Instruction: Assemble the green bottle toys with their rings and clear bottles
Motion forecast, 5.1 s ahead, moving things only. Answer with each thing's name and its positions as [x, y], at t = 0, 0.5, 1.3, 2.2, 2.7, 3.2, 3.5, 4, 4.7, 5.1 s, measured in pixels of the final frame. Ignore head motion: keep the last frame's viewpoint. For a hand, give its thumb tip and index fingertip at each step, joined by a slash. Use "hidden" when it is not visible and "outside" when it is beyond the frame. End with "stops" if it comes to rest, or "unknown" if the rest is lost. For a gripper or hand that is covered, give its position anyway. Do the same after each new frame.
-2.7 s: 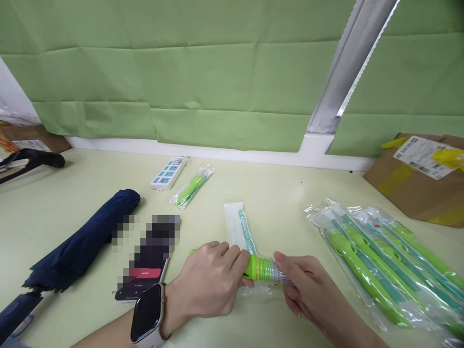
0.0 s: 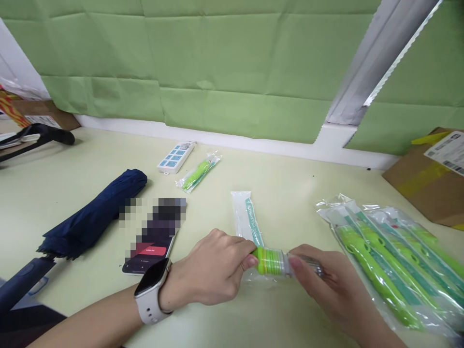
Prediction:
green toy handle: [250, 258] [240, 266] [244, 248] [242, 256] [241, 253] [236, 246] [238, 249] [244, 257] [248, 259] [249, 260]
clear bottle: [302, 266] [292, 269] [289, 252] [293, 250] [298, 237] [304, 227] [292, 231] stops
white and clear nozzle insert: hidden hidden hidden hidden [274, 244] [264, 235] [266, 239] [273, 247] [297, 241] [284, 247]
yellow ring: [262, 261] [252, 266] [259, 248] [257, 251] [253, 248] [241, 242] [243, 246] [248, 253] [253, 256] [254, 258]
left hand: [249, 255]/[241, 269] [256, 252]/[243, 285] [259, 254]/[246, 255] [274, 266]/[263, 259] [271, 259]/[268, 251] [264, 245]/[244, 255] [264, 246]/[254, 251] [265, 258]/[266, 251] [266, 267]/[262, 248] [273, 277]/[261, 249]
right hand: [284, 254]/[296, 282] [283, 278]/[276, 270] [290, 240]/[294, 269] [286, 248]/[285, 236] [294, 242]/[297, 224] [301, 228]/[308, 209] [289, 234]/[289, 222] [299, 243]/[297, 230] [301, 237]/[302, 238] [282, 245]/[284, 247]

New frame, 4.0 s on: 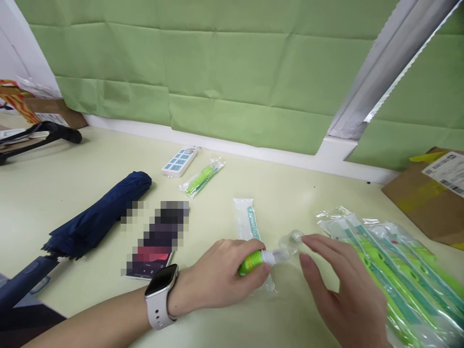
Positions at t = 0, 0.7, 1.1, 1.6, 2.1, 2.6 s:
green toy handle: [246, 265] [250, 268] [250, 268] [251, 265] [258, 278] [261, 279]
white and clear nozzle insert: [275, 256] [298, 252] [285, 257] [286, 257] [282, 256] [282, 256]
yellow ring: [250, 262] [254, 265] [255, 266] [260, 265] [271, 283] [269, 284]
left hand: [267, 268]/[268, 261] [267, 277]/[263, 256] [273, 287]/[262, 258] [265, 287]/[267, 252] [261, 284]/[271, 270] [254, 268]/[260, 280]
right hand: [300, 254]/[298, 240] [302, 248]/[303, 249] [283, 255]/[285, 257] [283, 258]/[288, 252] [298, 271]/[291, 273] [285, 294]/[267, 269]

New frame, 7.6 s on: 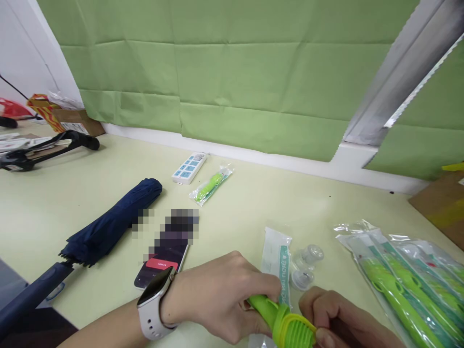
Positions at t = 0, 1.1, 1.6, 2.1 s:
green toy handle: [270, 312] [259, 270] [267, 288] [264, 279]
left hand: [266, 335]/[256, 311] [271, 287]/[256, 274] [299, 333]/[284, 301] [297, 314]/[285, 296]

